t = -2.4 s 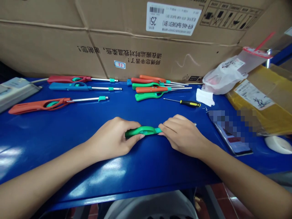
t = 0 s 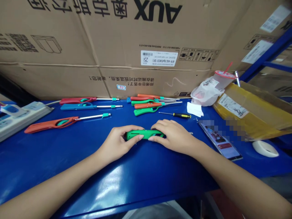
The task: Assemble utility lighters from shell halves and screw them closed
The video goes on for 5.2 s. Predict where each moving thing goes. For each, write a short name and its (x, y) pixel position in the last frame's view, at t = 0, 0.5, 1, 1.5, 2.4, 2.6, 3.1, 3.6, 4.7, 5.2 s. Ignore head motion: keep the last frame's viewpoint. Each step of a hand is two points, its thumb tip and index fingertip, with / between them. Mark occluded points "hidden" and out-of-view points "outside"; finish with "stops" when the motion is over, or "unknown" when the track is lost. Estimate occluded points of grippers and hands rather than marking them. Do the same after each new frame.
green utility lighter: (146, 134) (147, 136) (149, 134) (150, 134) (154, 138) stops
black and yellow screwdriver: (181, 115) (179, 115) (198, 96) (206, 99) (186, 102) (171, 105) (168, 112) (169, 117) (164, 120) (163, 122)
left hand: (143, 136)/(143, 130) (142, 138)/(144, 131) (143, 138)/(144, 132) (142, 138)/(145, 131) (148, 145)/(150, 133) (145, 136)/(146, 131) (139, 131)/(140, 132) (144, 142)/(145, 143) (142, 142)/(142, 144) (142, 141)/(140, 143)
right hand: (150, 136)/(153, 133) (184, 119)/(180, 115) (193, 96)/(193, 97) (201, 96)/(205, 99) (196, 88)/(190, 96) (179, 93)/(174, 100) (176, 102)/(170, 107) (174, 111)/(170, 111) (162, 118)/(164, 116) (162, 120)/(165, 117)

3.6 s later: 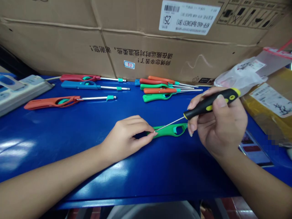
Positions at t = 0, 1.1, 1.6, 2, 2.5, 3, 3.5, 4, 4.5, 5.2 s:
black and yellow screwdriver: (205, 106) (197, 110) (196, 114) (195, 112) (203, 91) (174, 118) (175, 121) (168, 121) (162, 119) (165, 115)
left hand: (156, 134)/(157, 136) (153, 134)/(153, 136) (153, 132)/(151, 134) (155, 135)/(153, 131) (154, 142)/(157, 132) (158, 146)/(157, 134) stops
right hand: (216, 96)/(207, 96) (193, 106)/(196, 104) (193, 110)/(199, 104) (192, 108)/(196, 103) (190, 90)/(192, 89) (172, 113)/(172, 112) (170, 117)/(171, 114) (160, 123)/(165, 103) (159, 129)/(160, 94) (169, 117)/(162, 93)

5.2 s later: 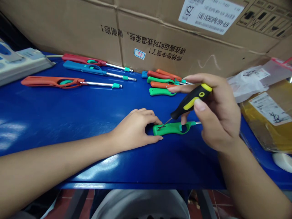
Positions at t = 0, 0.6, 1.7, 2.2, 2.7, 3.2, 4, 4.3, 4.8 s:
green utility lighter: (171, 128) (164, 129) (170, 130) stops
black and yellow screwdriver: (190, 102) (192, 118) (194, 118) (194, 116) (190, 110) (187, 114) (189, 111) (190, 109) (188, 109)
right hand: (187, 107)/(186, 81) (171, 122)/(180, 95) (192, 129)/(184, 93) (193, 123)/(190, 86) (184, 118)/(194, 78) (179, 122)/(184, 96) (185, 119)/(192, 88) (187, 122)/(184, 89) (191, 114)/(186, 88)

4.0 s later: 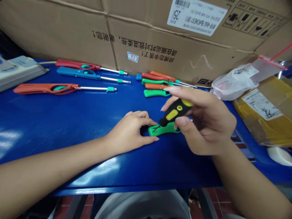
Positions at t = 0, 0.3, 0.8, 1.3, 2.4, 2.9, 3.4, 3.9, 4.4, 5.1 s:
green utility lighter: (165, 129) (165, 129) (165, 128) (164, 130) (164, 130) (165, 129) (162, 131) (166, 130) (163, 131) (158, 102)
black and yellow screwdriver: (174, 113) (174, 110) (175, 110) (174, 112) (176, 114) (178, 112) (179, 115) (178, 112) (241, 75) (188, 113)
left hand: (157, 137)/(157, 128) (158, 137)/(158, 128) (158, 137)/(158, 128) (158, 137)/(158, 127) (157, 135)/(158, 128) (157, 135)/(158, 128) (157, 135)/(156, 129) (157, 135)/(154, 130) (145, 135)/(148, 127) (146, 105)/(149, 99)
right hand: (174, 120)/(172, 90) (175, 122)/(165, 92) (179, 115)/(169, 90) (167, 122)/(169, 90) (169, 127)/(164, 98) (172, 124)/(167, 97) (162, 127)/(164, 106) (169, 122)/(168, 102) (229, 79)/(236, 71) (185, 114)/(180, 114)

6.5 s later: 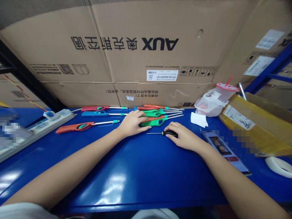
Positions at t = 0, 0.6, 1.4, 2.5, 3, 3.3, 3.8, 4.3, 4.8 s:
black and yellow screwdriver: (169, 133) (170, 133) (177, 129) (174, 128) stops
orange lighter shell half (cover): (75, 128) (75, 128) hidden (147, 147) (150, 149) (152, 144) (151, 142) (150, 137) (150, 137)
orange lighter shell half (base): hidden hidden hidden hidden hidden (151, 153) (151, 153) (152, 152) (153, 146)
lighter inner mechanism with metal nozzle: (97, 123) (97, 123) (110, 124) (166, 146) (171, 148) (159, 152) (159, 152) (160, 150) (159, 142)
left hand: (150, 126)/(148, 121) (146, 122)/(146, 120) (111, 125)/(111, 123) (142, 151)/(144, 146) (138, 153)/(143, 148) (144, 150)/(146, 147) (141, 141)/(144, 138) (144, 147)/(147, 142) (145, 146)/(148, 145)
right hand: (167, 135)/(164, 134) (168, 135)/(164, 134) (176, 130)/(173, 130) (161, 154)/(160, 144) (167, 155)/(166, 148) (160, 155)/(157, 148) (163, 139)/(161, 138) (162, 145)/(164, 148) (162, 141)/(163, 143)

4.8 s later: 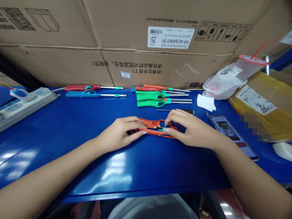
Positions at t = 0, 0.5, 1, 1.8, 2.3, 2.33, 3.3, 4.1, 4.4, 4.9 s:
orange lighter shell half (cover): (151, 123) (151, 123) (151, 123) (152, 119) (158, 133) (159, 140) (159, 152) stops
left hand: (145, 133)/(149, 131) (147, 133)/(147, 132) (147, 134)/(148, 133) (139, 123)/(145, 120) (141, 137)/(143, 128) (142, 142)/(144, 133) (144, 126)/(146, 124) (145, 128)/(151, 122) (146, 129)/(151, 126) (147, 130)/(151, 127)
right hand: (166, 128)/(167, 129) (166, 128)/(166, 133) (166, 130)/(167, 134) (169, 121)/(167, 118) (181, 108)/(177, 105) (180, 109)/(177, 107) (160, 130)/(156, 128) (160, 127)/(158, 129) (160, 127)/(159, 130) (162, 128)/(160, 132)

